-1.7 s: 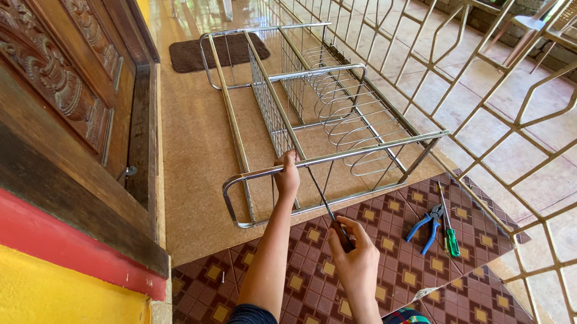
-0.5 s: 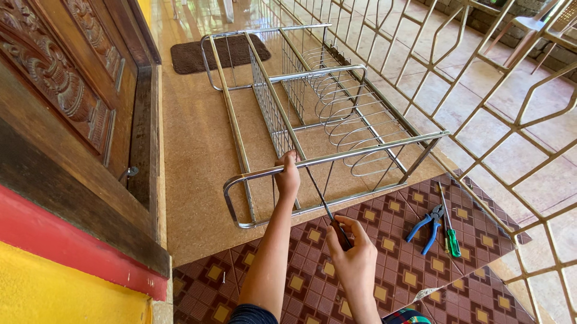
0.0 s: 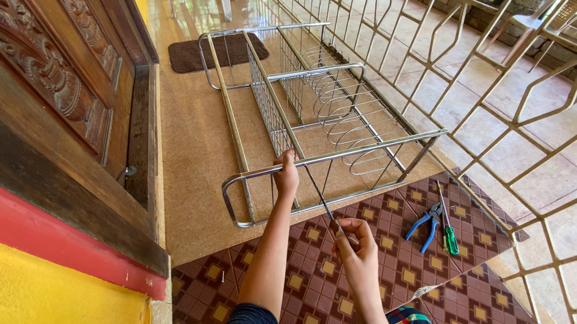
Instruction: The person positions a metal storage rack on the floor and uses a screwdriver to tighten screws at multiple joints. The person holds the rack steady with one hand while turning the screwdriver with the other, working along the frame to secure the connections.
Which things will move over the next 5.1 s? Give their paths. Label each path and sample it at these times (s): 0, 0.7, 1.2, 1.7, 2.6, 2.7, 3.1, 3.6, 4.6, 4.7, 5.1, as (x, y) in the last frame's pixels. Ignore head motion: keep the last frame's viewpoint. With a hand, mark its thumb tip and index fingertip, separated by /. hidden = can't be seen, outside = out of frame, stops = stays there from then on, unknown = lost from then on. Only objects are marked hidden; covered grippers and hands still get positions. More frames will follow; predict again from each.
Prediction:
right hand: (339, 236)/(340, 224) (349, 228)/(343, 221) (331, 233)/(334, 224) (339, 230)/(347, 220) (342, 233)/(349, 218) (343, 233)/(350, 219) (343, 233)/(350, 219) (342, 229)/(345, 227) (337, 232)/(339, 229) stops

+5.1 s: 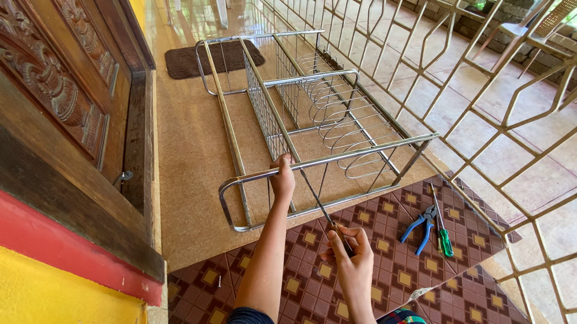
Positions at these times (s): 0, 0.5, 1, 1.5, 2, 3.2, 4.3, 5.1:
right hand: (334, 234)/(335, 230) (338, 232)/(335, 232) (334, 239)/(336, 233) (330, 230)/(338, 224) (332, 229)/(336, 224) (321, 230)/(330, 224) (332, 228)/(329, 222) (328, 230)/(329, 217)

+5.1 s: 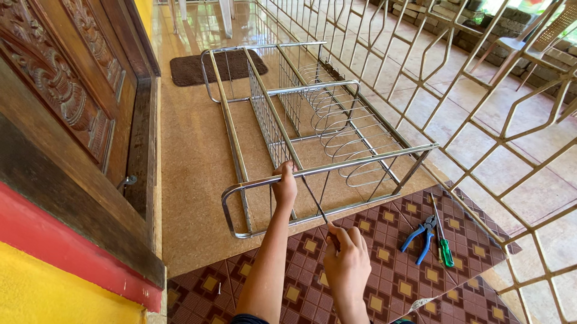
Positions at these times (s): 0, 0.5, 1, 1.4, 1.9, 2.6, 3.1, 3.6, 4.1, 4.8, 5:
left hand: (286, 164)/(294, 174) (287, 163)/(288, 164) (306, 184)/(311, 192) (311, 184)/(310, 190) (310, 184)/(307, 190) (310, 184)/(308, 190) (311, 186)/(310, 191) (313, 187)/(312, 190) (301, 174)/(299, 163) (297, 172)/(300, 181) (297, 171)/(302, 187)
right hand: (332, 237)/(333, 224) (331, 241)/(334, 226) (329, 240)/(333, 226) (327, 241)/(332, 227) (337, 239)/(324, 245) (337, 239)/(325, 248) (337, 239)/(326, 245) (331, 242)/(338, 238) stops

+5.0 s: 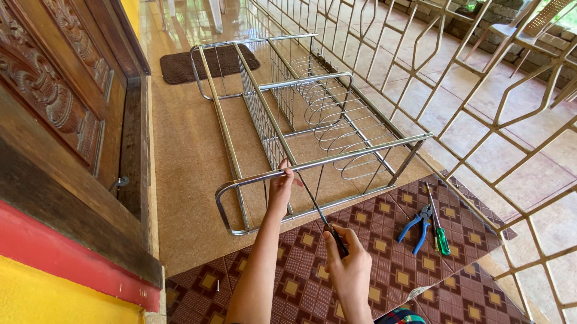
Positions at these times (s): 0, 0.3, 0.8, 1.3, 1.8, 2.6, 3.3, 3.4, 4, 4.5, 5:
left hand: (291, 167)/(297, 183) (291, 166)/(290, 157) stops

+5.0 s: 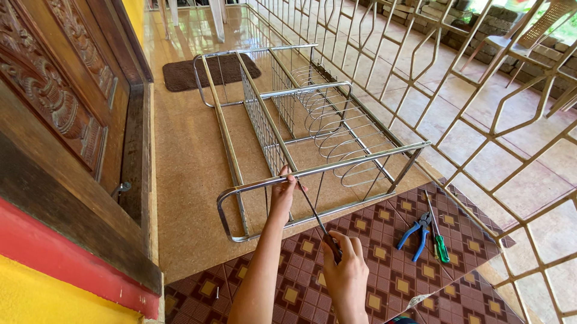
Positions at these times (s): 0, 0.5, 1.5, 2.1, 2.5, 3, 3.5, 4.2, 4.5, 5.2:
dark-handled screwdriver: (320, 223) (322, 218) (320, 222) (318, 220) (335, 208) (331, 219) (316, 227) (311, 221) stops
left hand: (293, 174)/(291, 166) (291, 174)/(289, 165) (292, 174)/(289, 165) (292, 174)/(289, 164) (294, 173)/(299, 175) (297, 174)/(302, 181) (295, 173)/(301, 179) (292, 174)/(296, 171) (292, 176)/(292, 164) (293, 177)/(287, 162)
right hand: (328, 244)/(334, 234) (330, 241)/(337, 231) (326, 241)/(336, 231) (326, 237)/(331, 231) (335, 227)/(341, 221) (333, 234)/(337, 232) (323, 243)/(327, 237) (311, 221)/(316, 220) (296, 186)/(298, 187) (295, 175)/(300, 181)

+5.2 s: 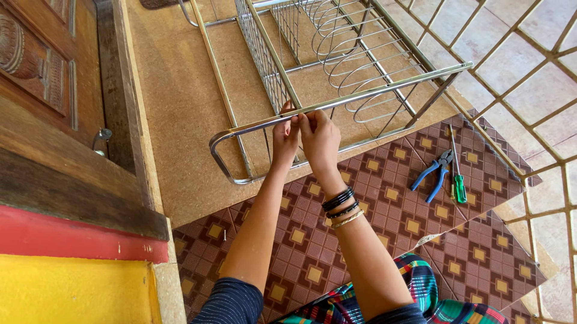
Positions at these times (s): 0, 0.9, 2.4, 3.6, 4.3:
left hand: (299, 117)/(292, 99) (297, 128)/(280, 77) (293, 123)/(300, 84) stops
right hand: (302, 114)/(308, 122) (318, 124)/(328, 99) (323, 113)/(318, 89) (325, 128)/(323, 90) (323, 130)/(325, 90)

